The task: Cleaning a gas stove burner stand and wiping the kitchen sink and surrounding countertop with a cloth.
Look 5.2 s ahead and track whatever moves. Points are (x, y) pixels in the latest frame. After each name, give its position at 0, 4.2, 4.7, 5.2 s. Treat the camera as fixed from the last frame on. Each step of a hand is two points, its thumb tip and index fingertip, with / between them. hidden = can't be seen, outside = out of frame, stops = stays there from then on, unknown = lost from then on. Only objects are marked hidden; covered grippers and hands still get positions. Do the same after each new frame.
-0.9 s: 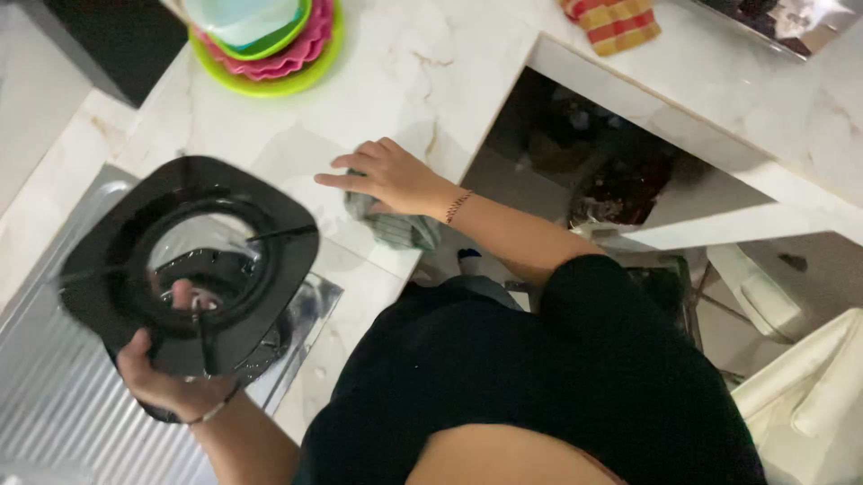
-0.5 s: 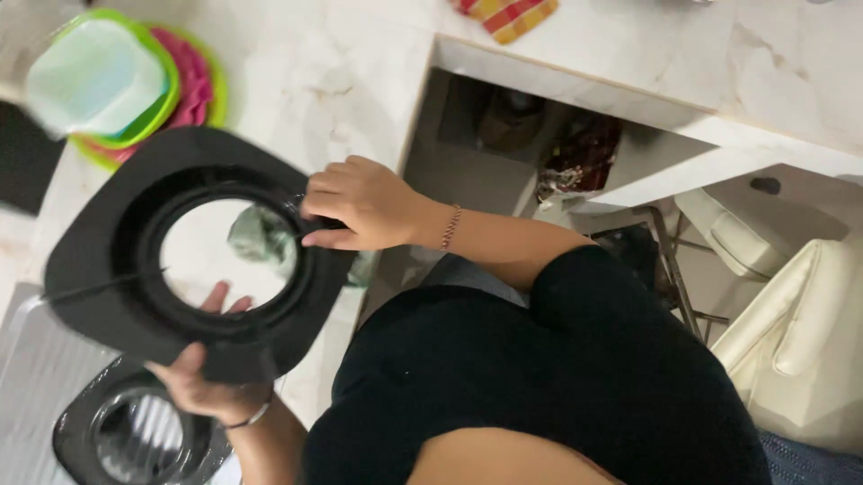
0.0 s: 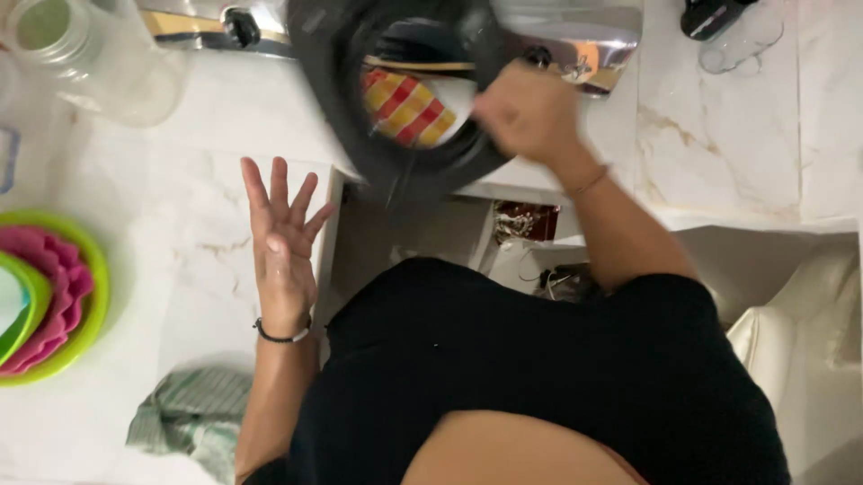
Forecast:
black burner stand: (411, 84) hidden hidden outside
left hand: (275, 241)/(241, 168) (293, 140)/(296, 102) (294, 145)/(300, 106) (289, 152)/(289, 113)

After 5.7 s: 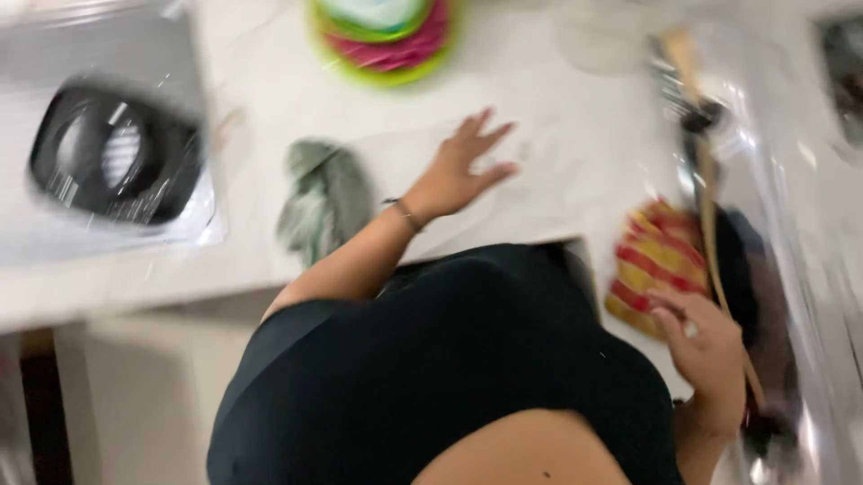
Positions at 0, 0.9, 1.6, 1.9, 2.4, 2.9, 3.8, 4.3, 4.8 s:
black burner stand: (116, 152) (116, 152) (75, 134) outside outside outside (99, 92) (50, 74) (18, 70)
green striped cloth: (324, 199) (324, 199) (306, 204) (309, 204) (301, 212) (162, 122) (125, 87) hidden hidden
left hand: (511, 172)/(510, 126) (25, 201)/(30, 190) outside/(15, 147) outside outside outside outside/(76, 107) outside/(12, 90) outside
right hand: (660, 312)/(661, 296) (271, 186)/(279, 143) (273, 196)/(275, 161) (270, 194)/(277, 157) (275, 186)/(273, 170) (100, 117)/(112, 71) (71, 26)/(75, 2) unknown

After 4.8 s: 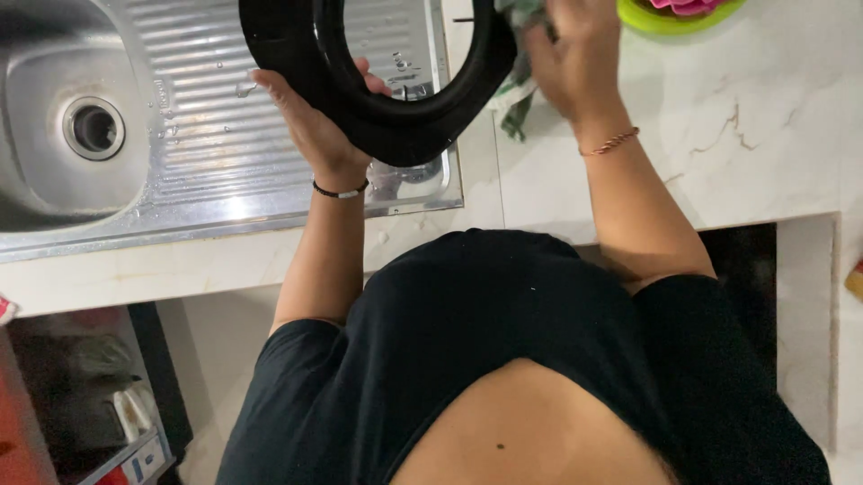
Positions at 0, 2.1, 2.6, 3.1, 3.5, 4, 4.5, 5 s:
black burner stand: (384, 47) (436, 75) (437, 66) (448, 64) (401, 43) (422, 28) (434, 71) (458, 40)
green striped cloth: hidden (474, 78) (484, 67) (485, 93) (486, 109) (438, 153) (455, 140) (475, 126)
left hand: (251, 85)/(333, 49) (376, 94)/(406, 113) (370, 96)/(423, 96) (360, 101)/(428, 79) (287, 88)/(360, 50) (320, 75)/(400, 45) (400, 92)/(414, 115) (366, 83)/(411, 84)

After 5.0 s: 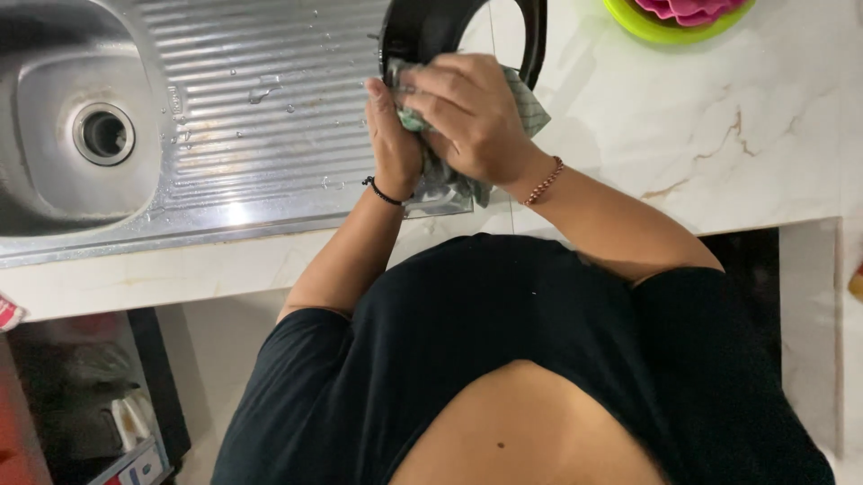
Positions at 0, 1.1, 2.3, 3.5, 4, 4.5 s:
black burner stand: (458, 47) (473, 55) (508, 101) (514, 119) (519, 114) (514, 103)
green striped cloth: (472, 128) (528, 100) (612, 33) (542, 76) (546, 85) (538, 72)
left hand: (368, 86)/(412, 88) (344, 54)/(408, 81) (440, 87)/(466, 95) (458, 98)/(481, 108) (458, 91)/(483, 103) (452, 94)/(476, 103)
right hand: (414, 110)/(408, 101) (559, 58)/(564, 50) (584, 36)/(602, 13) (516, 50)/(539, 18) (524, 58)/(535, 18) (539, 49)/(549, 25)

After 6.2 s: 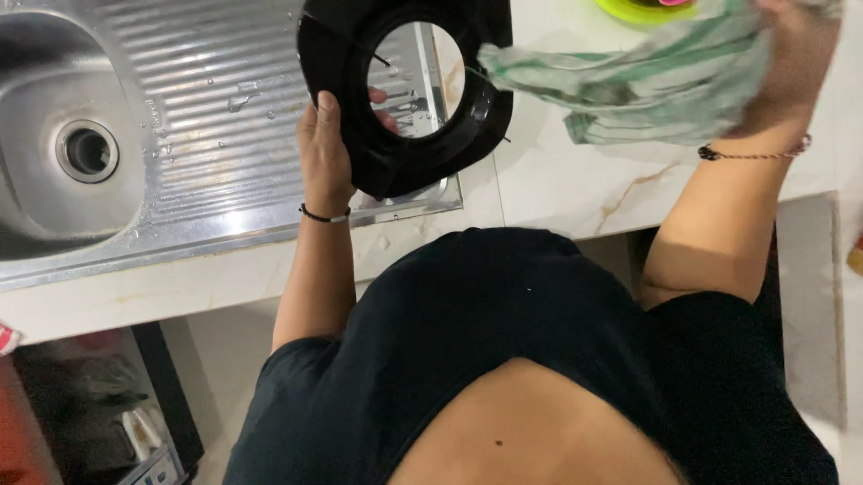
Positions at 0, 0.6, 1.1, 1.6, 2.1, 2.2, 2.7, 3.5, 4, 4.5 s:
black burner stand: (407, 81) (439, 79) (455, 96) (456, 99) (439, 84) (439, 86) (344, 60) (346, 54) (351, 56) (358, 66)
green striped cloth: hidden (531, 88) (552, 83) (570, 103) (546, 108) (546, 83) (520, 96) (497, 112) (502, 114) (505, 127)
left hand: (320, 92)/(359, 84) (362, 103)/(400, 90) (370, 117)/(410, 101) (357, 121)/(399, 101) (348, 113)/(391, 96) (351, 113)/(394, 96) (272, 95)/(308, 61) (306, 110)/(336, 73) (313, 107)/(340, 74) (296, 103)/(330, 69)

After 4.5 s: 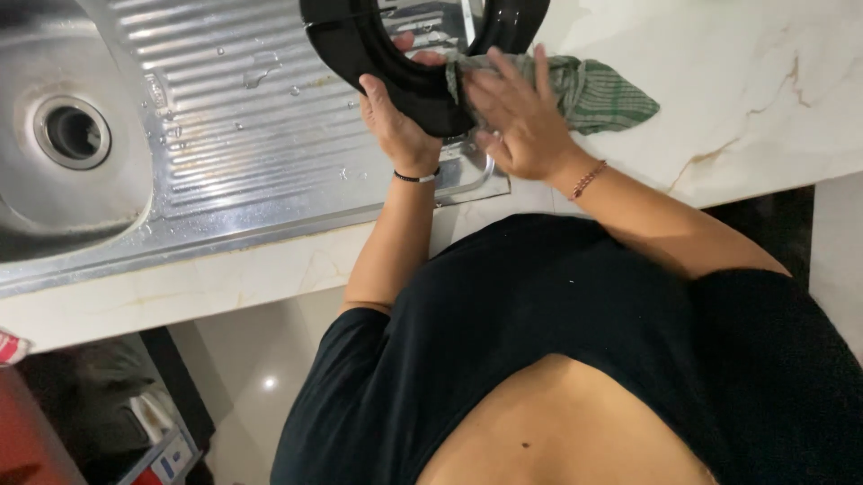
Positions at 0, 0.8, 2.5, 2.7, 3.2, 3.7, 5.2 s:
black burner stand: (422, 34) (422, 57) (492, 42) (473, 38) (437, 53) (446, 66) (447, 56)
green striped cloth: (573, 92) (578, 89) hidden (593, 40) (541, 94) (479, 109) (539, 102)
left hand: (359, 78)/(391, 40) (379, 91)/(394, 45) (400, 93)/(437, 57) (390, 92)/(420, 54) (393, 76)/(406, 44) (387, 92)/(408, 71) (341, 113)/(387, 74)
right hand: (477, 126)/(474, 76) (482, 133)/(495, 41) unknown

